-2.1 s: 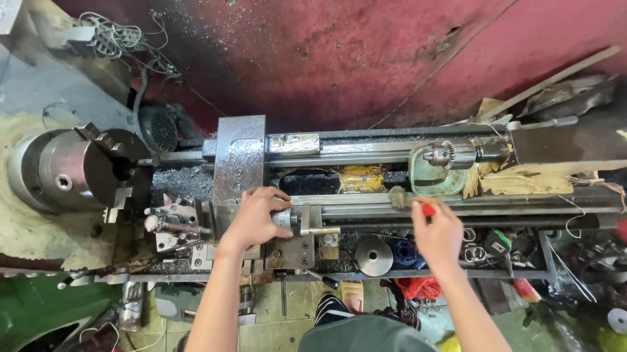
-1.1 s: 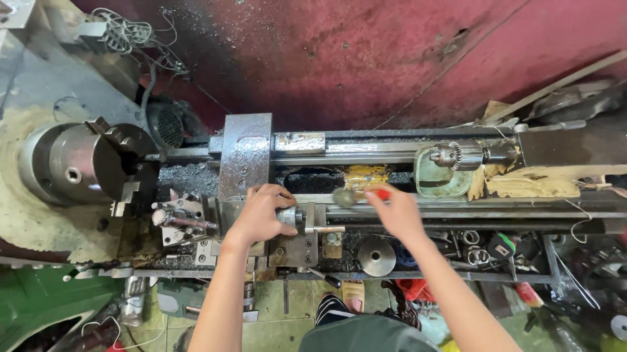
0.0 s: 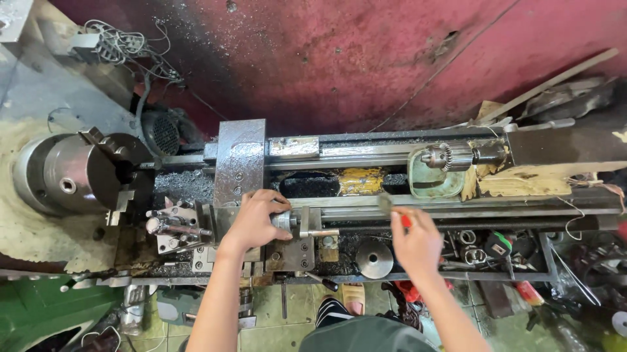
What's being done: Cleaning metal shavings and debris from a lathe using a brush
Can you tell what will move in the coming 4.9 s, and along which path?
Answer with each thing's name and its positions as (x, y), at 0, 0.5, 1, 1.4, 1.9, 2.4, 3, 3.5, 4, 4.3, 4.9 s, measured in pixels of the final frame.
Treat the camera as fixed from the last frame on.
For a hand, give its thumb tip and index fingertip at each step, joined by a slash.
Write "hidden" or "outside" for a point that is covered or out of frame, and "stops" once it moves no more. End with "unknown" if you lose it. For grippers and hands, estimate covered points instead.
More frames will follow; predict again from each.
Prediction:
small brush with red-tipped wooden handle: (395, 210) (354, 212) (412, 210) (357, 206) (328, 197) (352, 207) (372, 208) (415, 207) (330, 193) (323, 197) (354, 210)
right hand: (395, 213)/(394, 214) (356, 217)/(354, 214) (415, 212)/(412, 212) (358, 208)/(357, 207) (332, 194)/(328, 195) (356, 212)/(350, 210) (378, 214)/(374, 212) (417, 208)/(414, 208) (333, 193)/(330, 190) (328, 198)/(323, 196) (360, 218)/(355, 213)

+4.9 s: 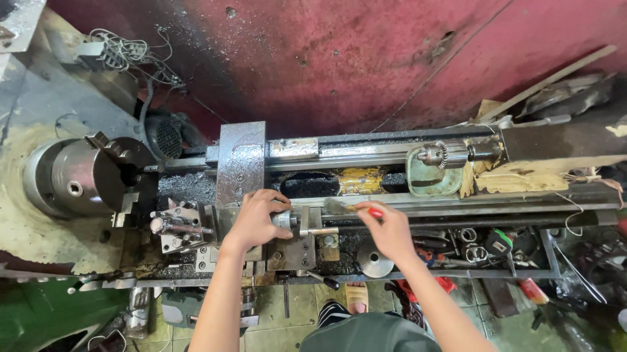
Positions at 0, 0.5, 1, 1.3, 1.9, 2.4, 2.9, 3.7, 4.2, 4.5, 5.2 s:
small brush with red-tipped wooden handle: (353, 209) (406, 203) (370, 205) (399, 202) (348, 199) (368, 197) (353, 206) (339, 207) (318, 190) (326, 196) (376, 202)
right hand: (359, 217)/(353, 212) (409, 209)/(406, 207) (369, 207)/(369, 206) (399, 200)/(400, 201) (345, 196)/(348, 196) (366, 194)/(368, 195) (354, 206)/(351, 207) (345, 200)/(340, 202) (328, 186)/(322, 184) (332, 192)/(328, 191) (378, 201)/(376, 200)

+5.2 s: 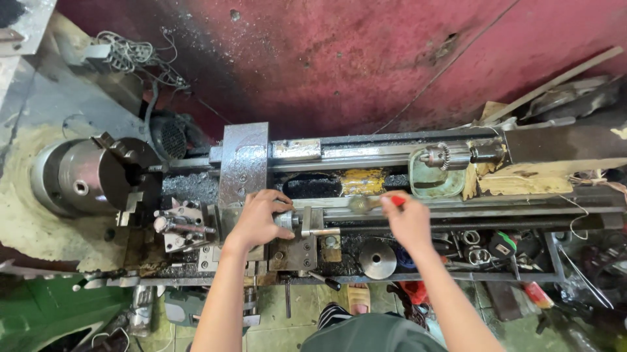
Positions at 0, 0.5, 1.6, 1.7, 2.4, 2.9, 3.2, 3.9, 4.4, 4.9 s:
small brush with red-tipped wooden handle: (377, 203) (393, 201) (399, 204) (413, 206) (373, 229) (506, 238) (455, 234) (527, 215) (514, 215) (518, 177)
left hand: (292, 238)/(292, 211) (292, 238)/(292, 211) (293, 239)/(293, 212) (292, 239)/(293, 212) (293, 239)/(294, 212) (295, 237)/(294, 210) (295, 239)/(295, 213) (292, 238)/(294, 213) (349, 192)/(341, 151) (457, 172)/(443, 141)
right hand: (380, 202)/(378, 201) (400, 201)/(394, 200) (402, 202)/(400, 201) (418, 204)/(418, 203) (375, 235)/(372, 230) (514, 246)/(511, 241) (451, 244)/(452, 240) (534, 225)/(531, 221) (531, 222)/(523, 218) (532, 181)/(528, 177)

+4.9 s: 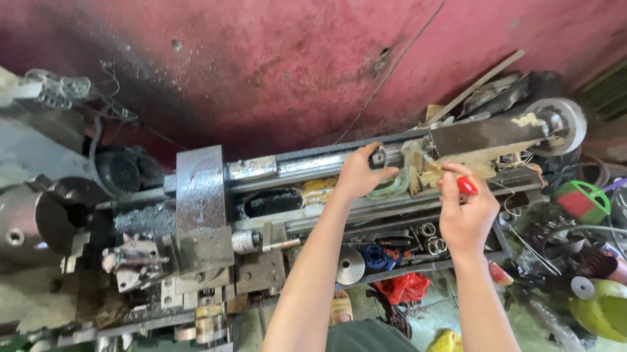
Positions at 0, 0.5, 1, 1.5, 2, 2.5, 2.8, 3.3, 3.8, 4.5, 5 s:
small brush with red-tipped wooden handle: (439, 170) (437, 163) (442, 167) (439, 163) (427, 165) (436, 165) (442, 162) (437, 164) (427, 163) (431, 162) (439, 162)
left hand: (397, 171)/(382, 145) (394, 171)/(385, 144) (393, 167)/(381, 140) (392, 164)/(380, 144) (390, 174)/(384, 147) (390, 173)/(383, 148) (393, 162)/(381, 145) (398, 169)/(384, 143) (391, 174)/(383, 146) (385, 177)/(384, 152) (393, 166)/(381, 147)
right hand: (450, 172)/(447, 169) (450, 162)/(444, 164) (454, 166)/(449, 167) (452, 163)/(445, 163) (441, 165)/(434, 165) (445, 164)/(443, 165) (458, 165)/(451, 166) (452, 166)/(445, 166) (440, 164)/(434, 164) (446, 161)/(441, 162) (454, 162)/(446, 162)

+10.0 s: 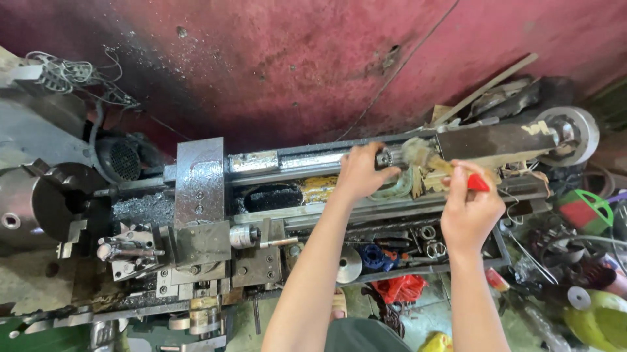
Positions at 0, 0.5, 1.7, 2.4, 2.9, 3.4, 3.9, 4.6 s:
small brush with red-tipped wooden handle: (445, 167) (438, 169) (439, 170) (439, 167) (437, 166) (410, 170) (421, 178) (447, 168)
right hand: (456, 168)/(451, 168) (452, 168)/(448, 168) (454, 169)/(448, 169) (454, 168)/(448, 169) (452, 167)/(445, 167) (419, 170)/(417, 171) (427, 175)/(428, 177) (454, 169)/(452, 172)

